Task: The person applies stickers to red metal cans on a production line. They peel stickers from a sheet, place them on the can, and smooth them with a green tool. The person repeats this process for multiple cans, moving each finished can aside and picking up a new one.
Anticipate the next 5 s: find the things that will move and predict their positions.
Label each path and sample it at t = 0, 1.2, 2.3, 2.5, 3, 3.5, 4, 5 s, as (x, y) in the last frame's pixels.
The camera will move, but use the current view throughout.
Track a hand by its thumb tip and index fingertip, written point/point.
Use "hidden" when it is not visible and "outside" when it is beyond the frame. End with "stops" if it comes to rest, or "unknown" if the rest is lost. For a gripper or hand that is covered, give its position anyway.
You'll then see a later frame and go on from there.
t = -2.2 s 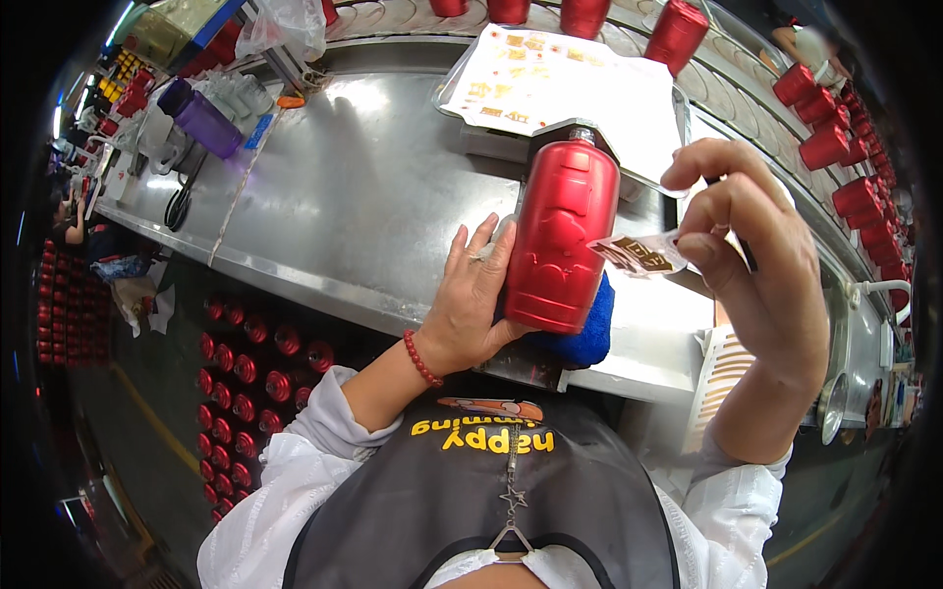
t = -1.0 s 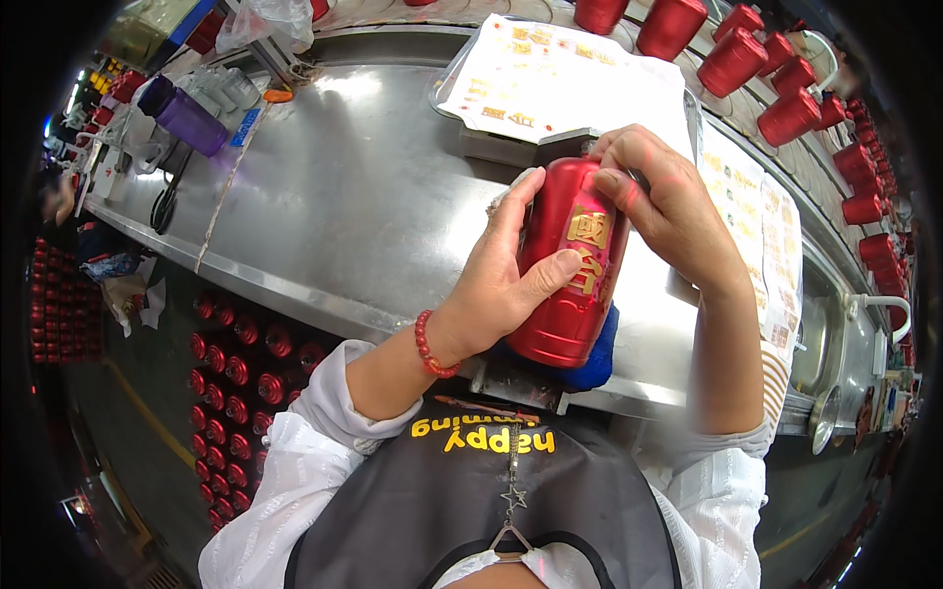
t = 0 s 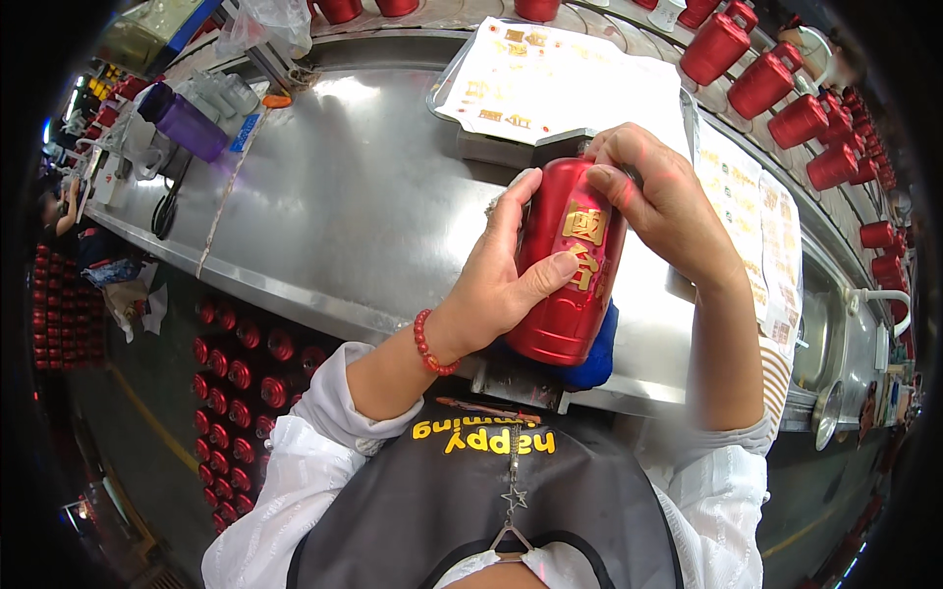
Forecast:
green smoothing tool: hidden hidden hidden hidden hidden (620, 171) (622, 174) (623, 252)
right hand: (594, 173)/(605, 170) (595, 258)/(636, 197) (600, 253)/(632, 198) (605, 253)/(633, 199) (584, 272)/(635, 193) (597, 150)/(598, 132) (614, 184)/(619, 157) (615, 273)/(626, 259)

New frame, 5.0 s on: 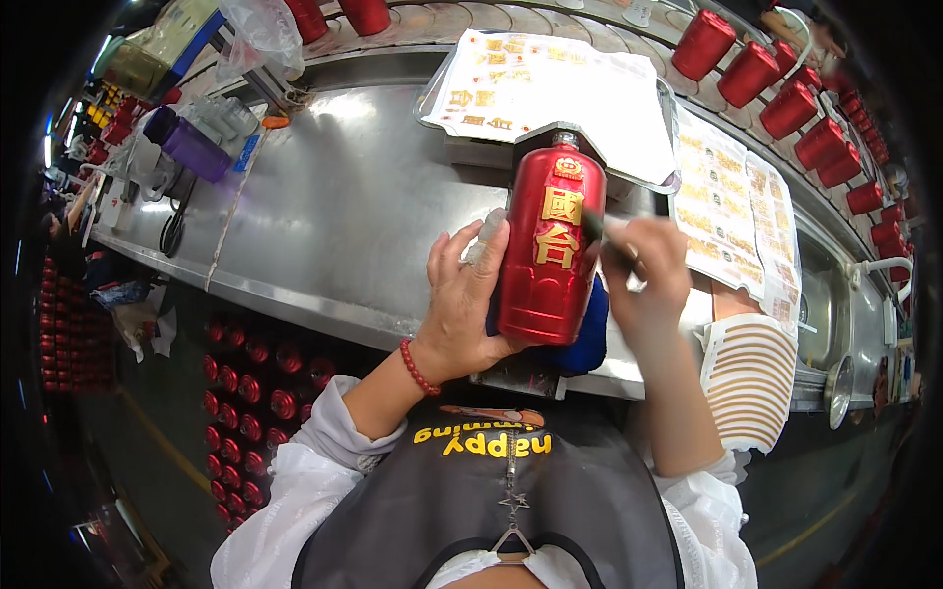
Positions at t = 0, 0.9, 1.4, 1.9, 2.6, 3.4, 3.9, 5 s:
green smoothing tool: (604, 236) (606, 270) (595, 273) (589, 276) (609, 269) hidden hidden hidden
gold sticker with green emblem: hidden hidden hidden (710, 153) (710, 153) (710, 153) (706, 148) (630, 293)
left hand: (544, 339)/(504, 225) (538, 343)/(504, 228) (550, 301)/(584, 236) (540, 336)/(571, 286) (544, 307)/(579, 254) (487, 284)/(504, 223) (478, 275)/(491, 217) (573, 280)/(577, 266)
right hand: (598, 257)/(607, 241) (610, 246)/(604, 244) (604, 249)/(594, 245) (600, 252)/(592, 250) (620, 245)/(610, 243) (743, 177)/(748, 170) (730, 161)/(744, 156) (705, 255)/(736, 244)

